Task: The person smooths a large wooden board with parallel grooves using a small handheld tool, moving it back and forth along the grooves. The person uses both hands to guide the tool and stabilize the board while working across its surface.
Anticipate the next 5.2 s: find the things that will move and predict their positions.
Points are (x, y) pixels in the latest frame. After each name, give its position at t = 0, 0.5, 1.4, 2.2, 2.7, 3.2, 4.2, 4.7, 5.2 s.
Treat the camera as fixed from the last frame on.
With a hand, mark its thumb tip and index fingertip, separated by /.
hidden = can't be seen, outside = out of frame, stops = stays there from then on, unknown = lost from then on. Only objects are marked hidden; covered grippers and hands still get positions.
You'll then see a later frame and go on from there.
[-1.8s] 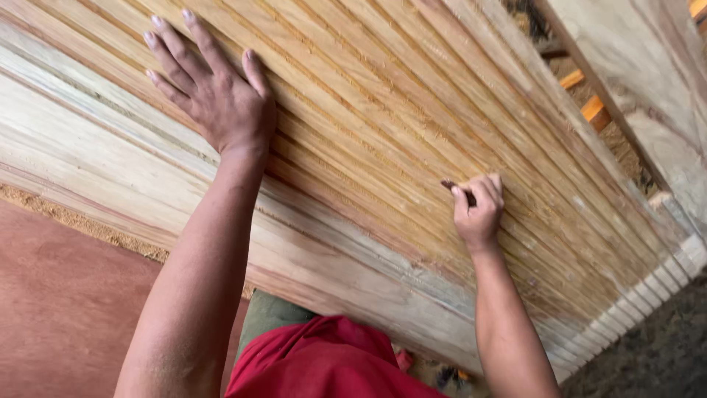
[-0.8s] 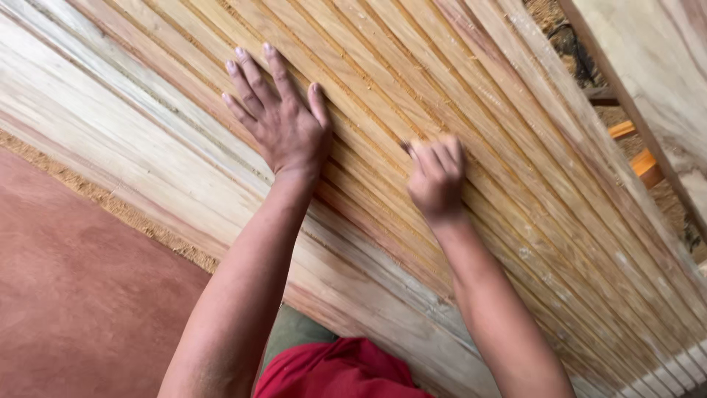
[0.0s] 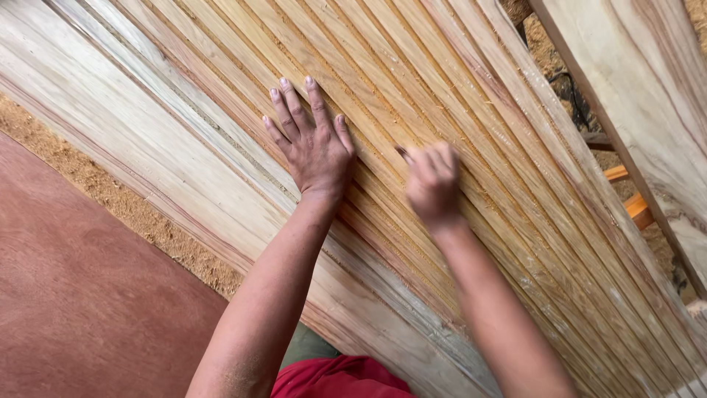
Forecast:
small folded sandpaper strip: (405, 155) (385, 126) (365, 100) (422, 163) hidden hidden hidden (400, 134) hidden
left hand: (337, 112)/(303, 75) (342, 115)/(309, 78) (345, 116)/(314, 80) (341, 116)/(312, 82) (342, 114)/(315, 79) (339, 117)/(311, 82) (339, 117)/(310, 82) (339, 115)/(311, 80) (354, 120)/(326, 87)
right hand: (413, 155)/(408, 151) (395, 129)/(390, 126) (375, 115)/(371, 113) (426, 167)/(423, 164) (454, 190)/(444, 182) (461, 193)/(450, 189) (432, 170)/(433, 174) (408, 135)/(408, 140) (377, 105)/(380, 106)

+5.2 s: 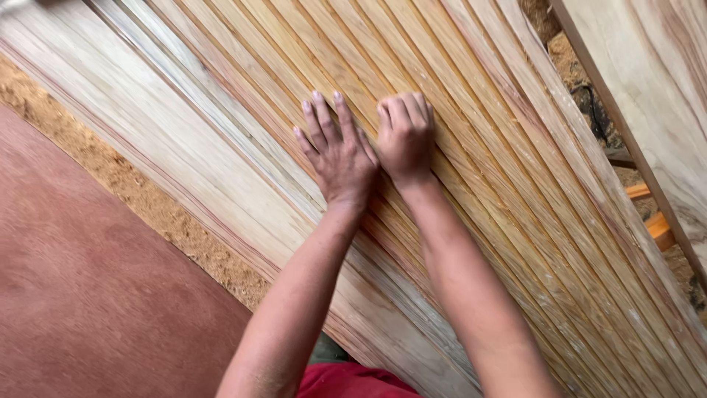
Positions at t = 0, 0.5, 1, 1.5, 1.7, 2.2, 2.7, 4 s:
small folded sandpaper strip: hidden hidden hidden hidden hidden (351, 67) (372, 86) (334, 45)
left hand: (360, 128)/(335, 94) (366, 144)/(343, 111) (284, 66)/(240, 28) stops
right hand: (384, 114)/(387, 116) (365, 73)/(367, 78) (350, 59)/(352, 66) (360, 77)/(358, 78) (327, 40)/(330, 43) (353, 78)/(356, 82) (372, 90)/(375, 73) (336, 42)/(341, 47)

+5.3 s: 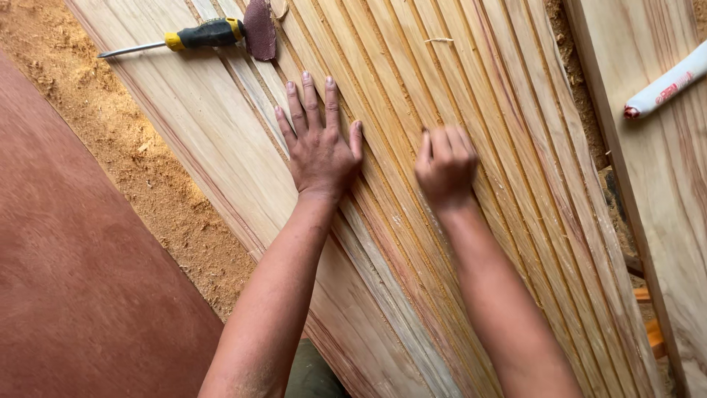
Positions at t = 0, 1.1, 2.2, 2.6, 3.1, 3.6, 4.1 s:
small folded sandpaper strip: (426, 133) (459, 195) (459, 186) (474, 195) (474, 195) (463, 186) (454, 197)
left hand: (356, 122)/(326, 79) (358, 120)/(328, 75) (366, 121)/(338, 74) (369, 114)/(338, 62) (434, 186)/(468, 160) (437, 160)/(449, 172) (423, 173)/(443, 183)
right hand: (429, 127)/(428, 136) (456, 206)/(457, 213) (435, 177)/(453, 172) (485, 294)/(532, 310) (469, 300)/(495, 320) (454, 291)/(473, 305) (449, 287)/(466, 301)

